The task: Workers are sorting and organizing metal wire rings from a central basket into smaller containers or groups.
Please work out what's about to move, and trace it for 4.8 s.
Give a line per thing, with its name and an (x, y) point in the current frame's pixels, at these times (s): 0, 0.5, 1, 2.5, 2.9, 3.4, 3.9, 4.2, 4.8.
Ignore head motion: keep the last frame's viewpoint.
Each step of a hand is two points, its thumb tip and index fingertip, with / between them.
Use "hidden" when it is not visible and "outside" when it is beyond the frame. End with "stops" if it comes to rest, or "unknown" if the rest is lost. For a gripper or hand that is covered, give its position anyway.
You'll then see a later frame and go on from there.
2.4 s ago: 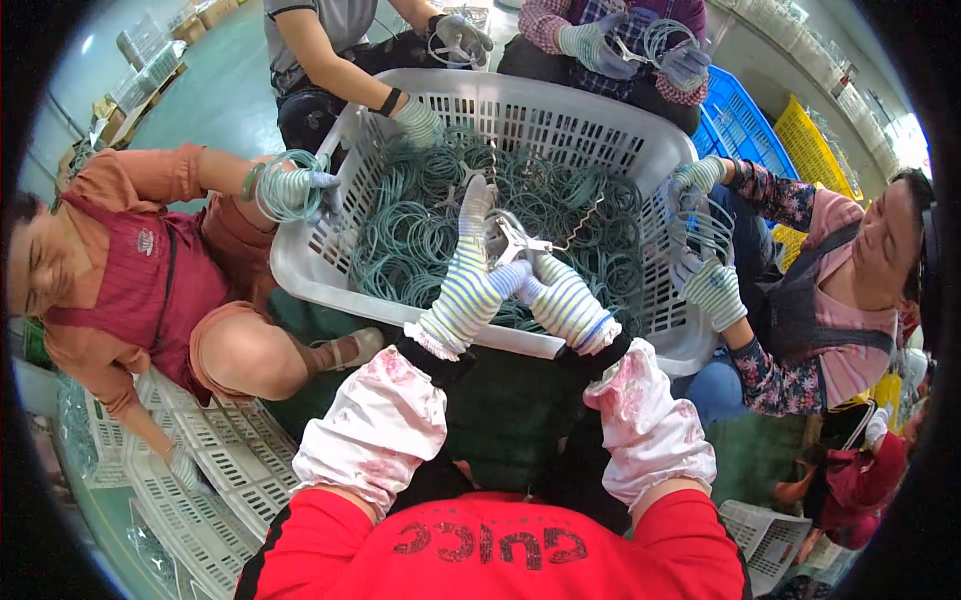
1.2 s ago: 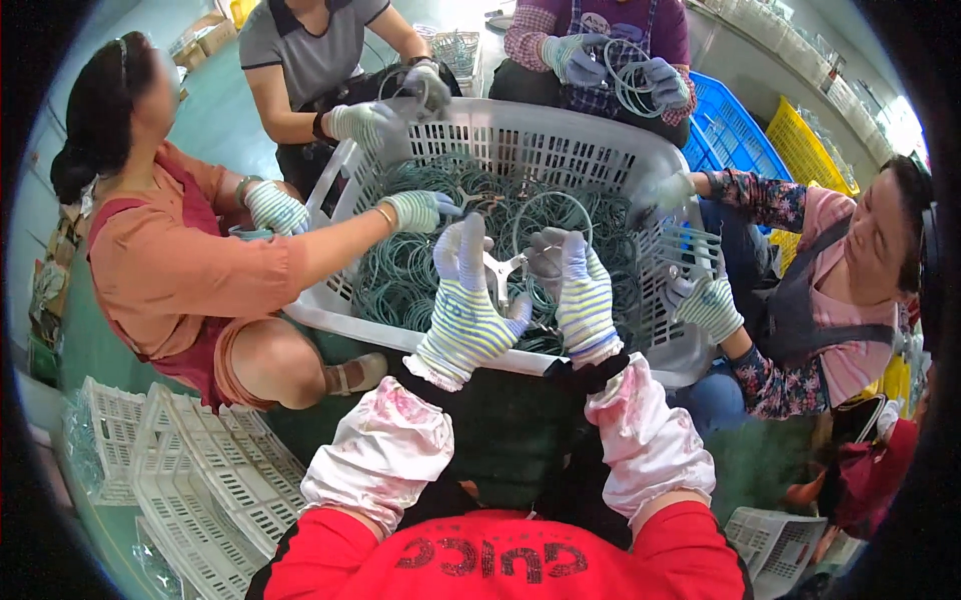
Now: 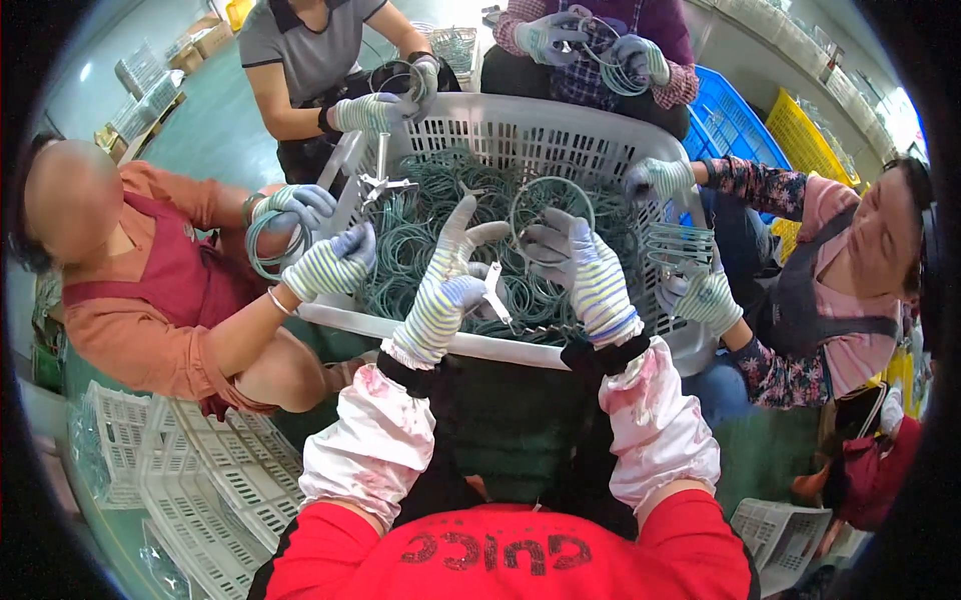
three-pronged metal rack frame: (494, 292) (510, 303) (497, 275) (493, 270) (478, 265) (500, 284) (523, 308) (510, 302) (509, 303)
teal wire ring: (551, 216) (533, 243) (568, 235) (606, 212) (564, 221) (544, 231) (547, 236) (590, 220) (595, 242)
left hand: (487, 287)/(469, 199) (507, 304)/(498, 211) (501, 278)/(475, 210) (487, 256)/(455, 202) (435, 220)/(449, 203) (474, 249)/(471, 211) (541, 320)/(470, 227) (527, 312)/(461, 220) (528, 331)/(497, 230)
right hand: (582, 218)/(548, 217) (572, 229)/(544, 246) (614, 209)/(593, 226) (620, 213)/(609, 210) (613, 220)/(597, 215) (582, 222)/(572, 219) (575, 226)/(571, 219) (632, 210)/(622, 197) (569, 235)/(547, 240)

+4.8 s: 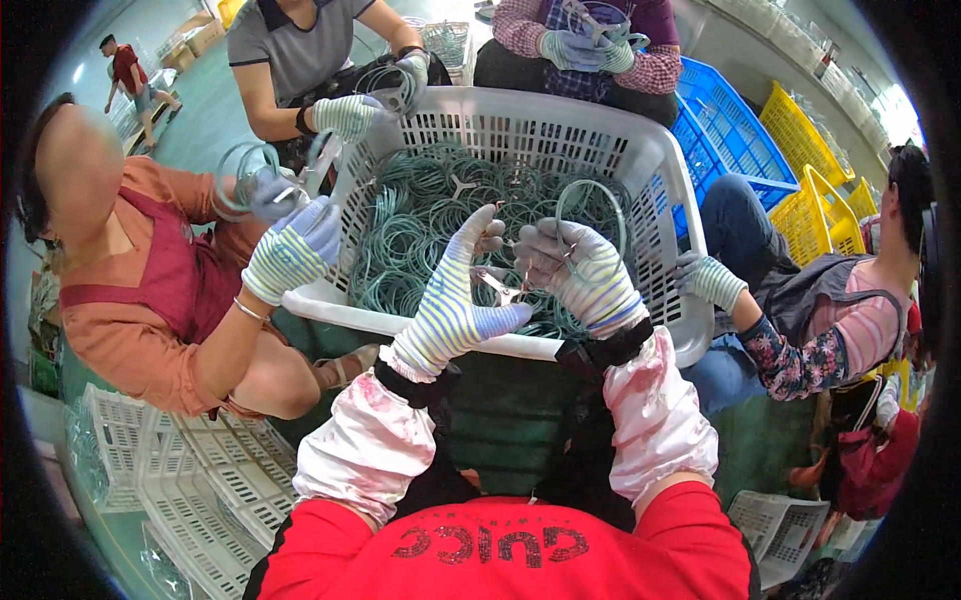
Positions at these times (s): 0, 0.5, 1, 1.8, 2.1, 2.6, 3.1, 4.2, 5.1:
three-pronged metal rack frame: (505, 286) (481, 283) (474, 294) (457, 282) (461, 275) (471, 268) (471, 258) (444, 211) (467, 222)
teal wire ring: (590, 225) (519, 255) (521, 262) (473, 246) (470, 243) (478, 243) (474, 234) (440, 197) (455, 222)
left hand: (525, 314)/(491, 212) (514, 313)/(485, 213) (490, 294)/(493, 225) (428, 212)/(459, 211) (401, 207)/(447, 214) (433, 214)/(472, 228) (428, 220)/(488, 228) (359, 196)/(410, 180) (476, 233)/(456, 215)
right hand: (564, 219)/(542, 224) (537, 249)/(525, 249) (531, 267)/(525, 264) (479, 312)/(508, 205) (481, 289)/(493, 230) (485, 290)/(488, 240) (497, 272)/(512, 224) (484, 293)/(497, 284) (615, 185)/(600, 192)

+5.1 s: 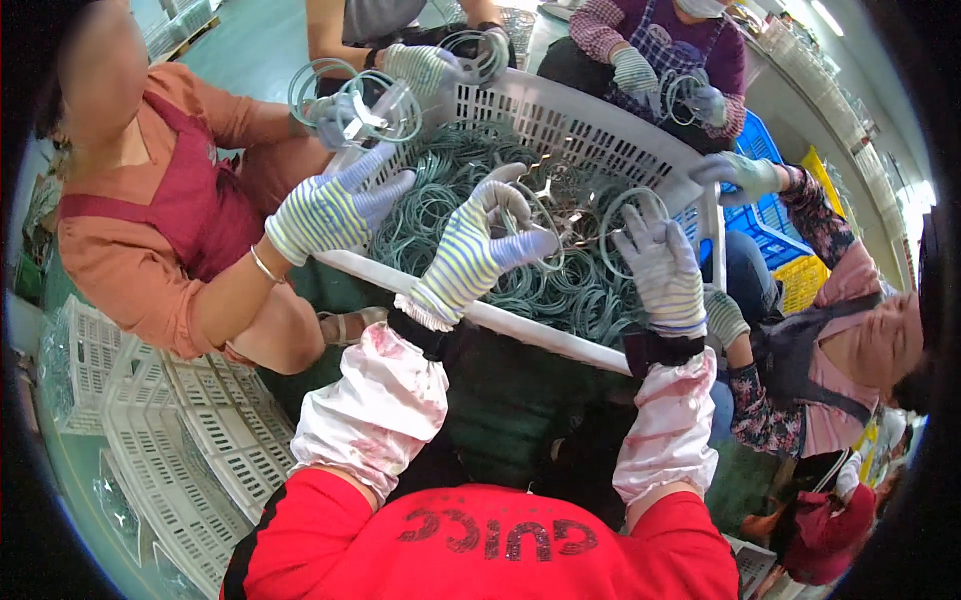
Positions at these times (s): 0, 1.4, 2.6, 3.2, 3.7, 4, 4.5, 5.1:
three-pronged metal rack frame: (541, 228) (526, 267) (513, 257) (519, 262) (523, 263) (514, 246) (527, 229) (501, 228)
teal wire ring: (529, 225) (533, 255) (518, 249) (523, 257) (527, 259) (517, 238) (533, 225) (507, 219)
teal wire ring: (635, 232) (550, 236) (533, 228) (534, 240) (534, 244) (523, 221) (539, 205) (513, 202)
left hand: (550, 243)/(528, 217) (524, 226)/(523, 202) (468, 199)/(520, 210) (474, 199)/(527, 210) (477, 201)/(534, 215) (452, 186)/(510, 194) (476, 178)/(512, 178) (463, 175)/(497, 171)
right hand: (674, 229)/(660, 232) (614, 262)/(620, 221) (543, 288)/(590, 242) (537, 297)/(580, 236) (538, 295)/(570, 240) (559, 265)/(579, 228) (496, 279)/(488, 266) (568, 230)/(561, 222)

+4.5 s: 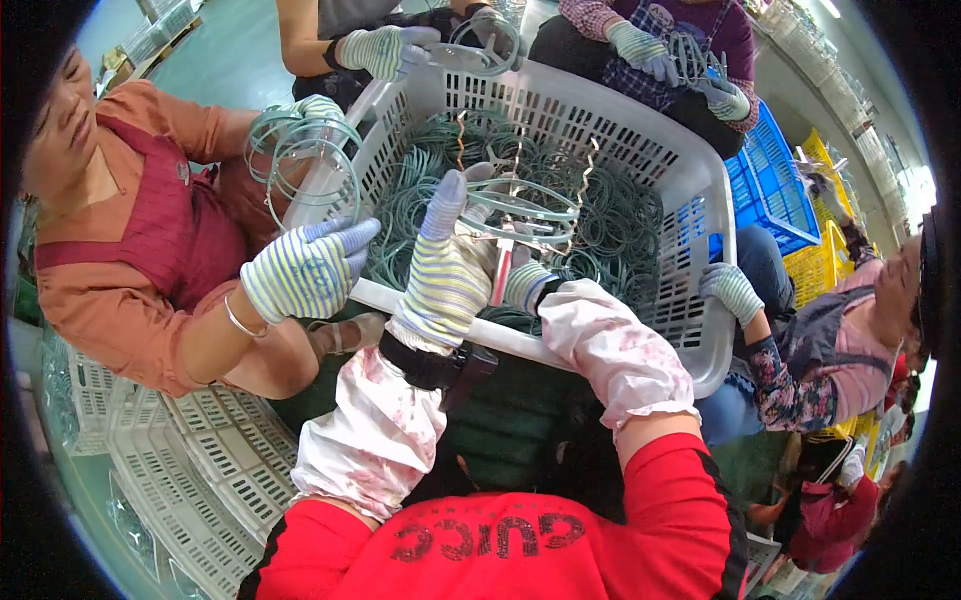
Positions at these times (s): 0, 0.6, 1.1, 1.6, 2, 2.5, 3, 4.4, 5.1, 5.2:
three-pronged metal rack frame: (510, 228) (481, 229) (549, 250) (552, 261) (539, 269) (526, 282) (503, 275) (479, 237) (495, 237) (500, 236)
teal wire ring: (517, 222) (487, 219) (527, 255) (530, 268) (519, 275) (521, 284) (506, 275) (486, 230) (499, 239) (503, 238)
teal wire ring: (521, 199) (491, 198) (545, 251) (546, 266) (535, 273) (536, 269) (515, 258) (490, 212) (504, 220) (509, 219)
teal wire ring: hidden hidden (616, 228) (593, 253) (557, 266) (551, 254) (525, 242) (494, 192) (509, 202) (514, 201)
left hand: (447, 176)/(489, 171) (431, 174)/(471, 165) (566, 288)/(535, 212) (570, 315)/(551, 241) (557, 314)/(539, 237) (534, 269)/(513, 211) (472, 220)/(492, 204) (427, 184)/(447, 160) (451, 190)/(458, 167) (454, 191)/(460, 167)
right hand: (485, 279)/(475, 266) (555, 222)/(548, 213) (669, 227)/(630, 200) (645, 245)/(622, 253) (567, 287)/(552, 264) (602, 276)/(593, 227) (536, 312)/(568, 243) (542, 269)/(542, 257) (633, 220)/(612, 232) (629, 218)/(610, 231)

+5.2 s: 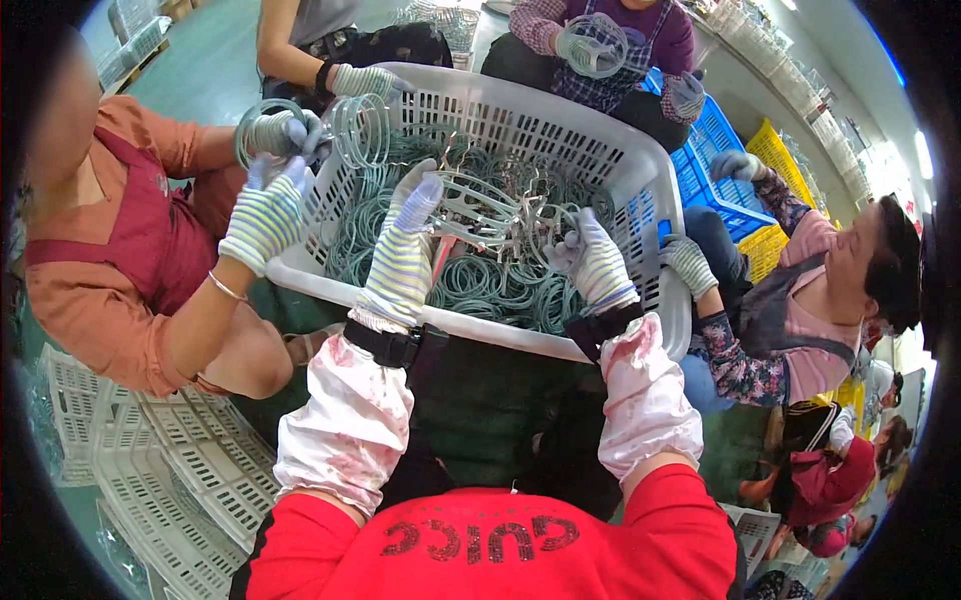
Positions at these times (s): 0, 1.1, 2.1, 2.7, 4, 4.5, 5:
three-pronged metal rack frame: (468, 223) (509, 259) (494, 247) (481, 238) (451, 220) (476, 205) (504, 243)
teal wire ring: (471, 225) hidden (486, 255) (481, 245) hidden hidden hidden
teal wire ring: (476, 208) hidden (498, 244) (488, 231) hidden hidden hidden
teal wire ring: (480, 192) hidden (509, 232) (495, 216) hidden hidden hidden
teal wire ring: (557, 234) (553, 242) (519, 220) (500, 198) hidden hidden hidden
left hand: (428, 183)/(432, 165) (531, 299)/(521, 229) (496, 226)/(479, 190) (457, 193)/(465, 184) (440, 184)/(446, 168) (493, 209)/(465, 164) (525, 287)/(508, 211)
right hand: (589, 211)/(572, 224) (609, 232)/(574, 247) (580, 202)/(540, 197) (557, 219)/(532, 217) (501, 279)/(492, 270) (597, 203)/(595, 188) (572, 213)/(558, 199)

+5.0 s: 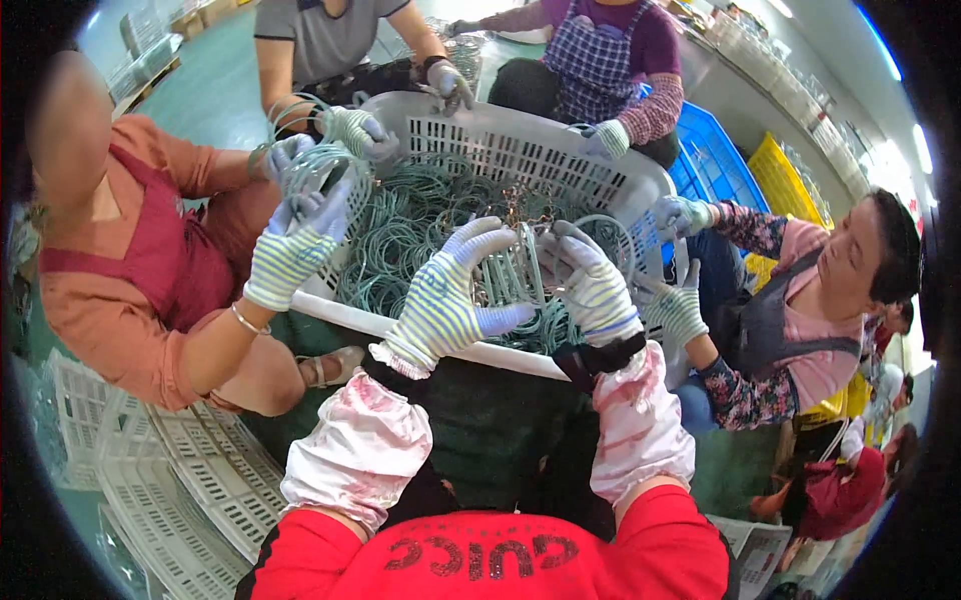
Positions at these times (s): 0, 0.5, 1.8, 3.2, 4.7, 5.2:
three-pronged metal rack frame: (508, 270) (513, 279) (502, 270) (217, 509) hidden hidden
teal wire ring: (601, 249) (557, 258) hidden hidden hidden hidden
three-pronged metal rack frame: hidden hidden hidden hidden (524, 251) (542, 234)
left hand: (528, 313)/(511, 239) (527, 324)/(516, 246) (497, 290)/(482, 231) (226, 510)/(224, 524) (441, 241)/(440, 222) (495, 253)/(466, 210)
right hand: (575, 240)/(562, 226) (550, 248)/(540, 233) (581, 226)/(557, 224) (565, 283)/(567, 283) (524, 266)/(522, 284) (587, 226)/(584, 233)

